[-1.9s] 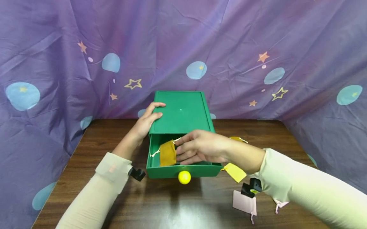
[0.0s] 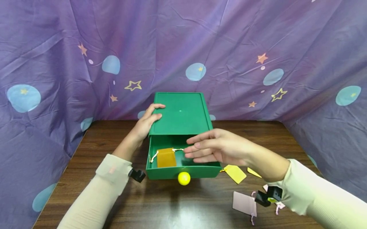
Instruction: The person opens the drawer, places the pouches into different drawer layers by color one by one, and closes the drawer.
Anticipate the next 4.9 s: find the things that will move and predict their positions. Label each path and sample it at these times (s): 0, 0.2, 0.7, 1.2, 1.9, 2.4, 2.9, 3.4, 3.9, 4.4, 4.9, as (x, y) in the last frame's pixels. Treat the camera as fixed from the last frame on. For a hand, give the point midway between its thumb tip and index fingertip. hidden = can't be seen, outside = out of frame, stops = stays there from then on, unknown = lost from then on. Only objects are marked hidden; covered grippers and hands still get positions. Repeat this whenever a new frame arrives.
right hand: (197, 143) (200, 142) (205, 140) (210, 139) (219, 136) (227, 135) (232, 134) (236, 134) (240, 133) (243, 132) (248, 133)

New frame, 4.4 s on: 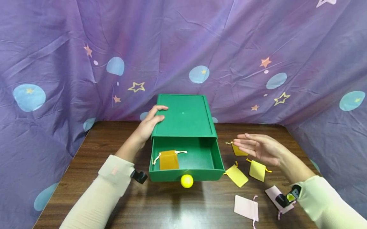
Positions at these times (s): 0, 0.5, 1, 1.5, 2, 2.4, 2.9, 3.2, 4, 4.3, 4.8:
right hand: (245, 135) (250, 137) (252, 137) (252, 137) (253, 139) (250, 141) (246, 143) (244, 145) (244, 145) (243, 144) (246, 141)

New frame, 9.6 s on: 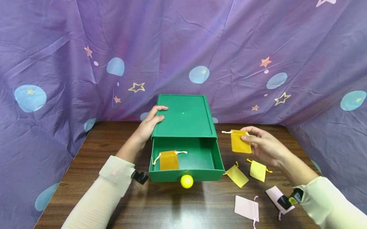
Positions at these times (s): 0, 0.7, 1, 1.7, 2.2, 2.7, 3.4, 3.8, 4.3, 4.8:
mustard pouch with white drawstring: (240, 141) (236, 142) (235, 144) (222, 148) (213, 151) (206, 153) (194, 157) stops
right hand: (245, 134) (242, 135) (240, 136) (229, 138) (222, 140) (215, 142) (203, 149) (203, 150) (209, 144) (213, 145)

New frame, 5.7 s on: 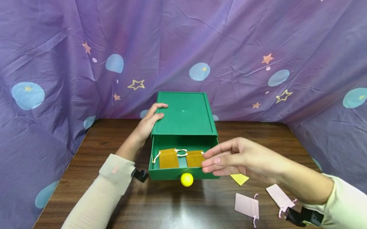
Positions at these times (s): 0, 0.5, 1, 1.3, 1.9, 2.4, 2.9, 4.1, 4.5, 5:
green drawer with yellow knob: (186, 161) (186, 161) (186, 161) (186, 161) (186, 161) (186, 161) (185, 158) (185, 152) (185, 149) (185, 147)
right hand: (214, 158) (211, 172) (207, 180) (202, 181) (189, 180) (188, 179) (187, 175) (186, 161) (187, 157) (187, 153)

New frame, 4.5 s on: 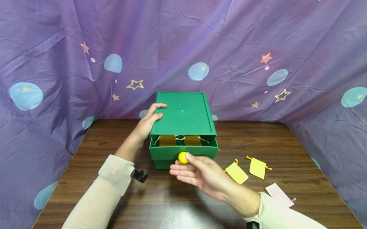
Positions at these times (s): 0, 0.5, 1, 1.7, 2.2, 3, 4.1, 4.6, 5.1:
green drawer with yellow knob: (184, 149) (184, 147) (184, 145) (183, 142) stops
right hand: (186, 157) (186, 153) (186, 150) (186, 146) (186, 144) (188, 147) (188, 157) (184, 157) (184, 156)

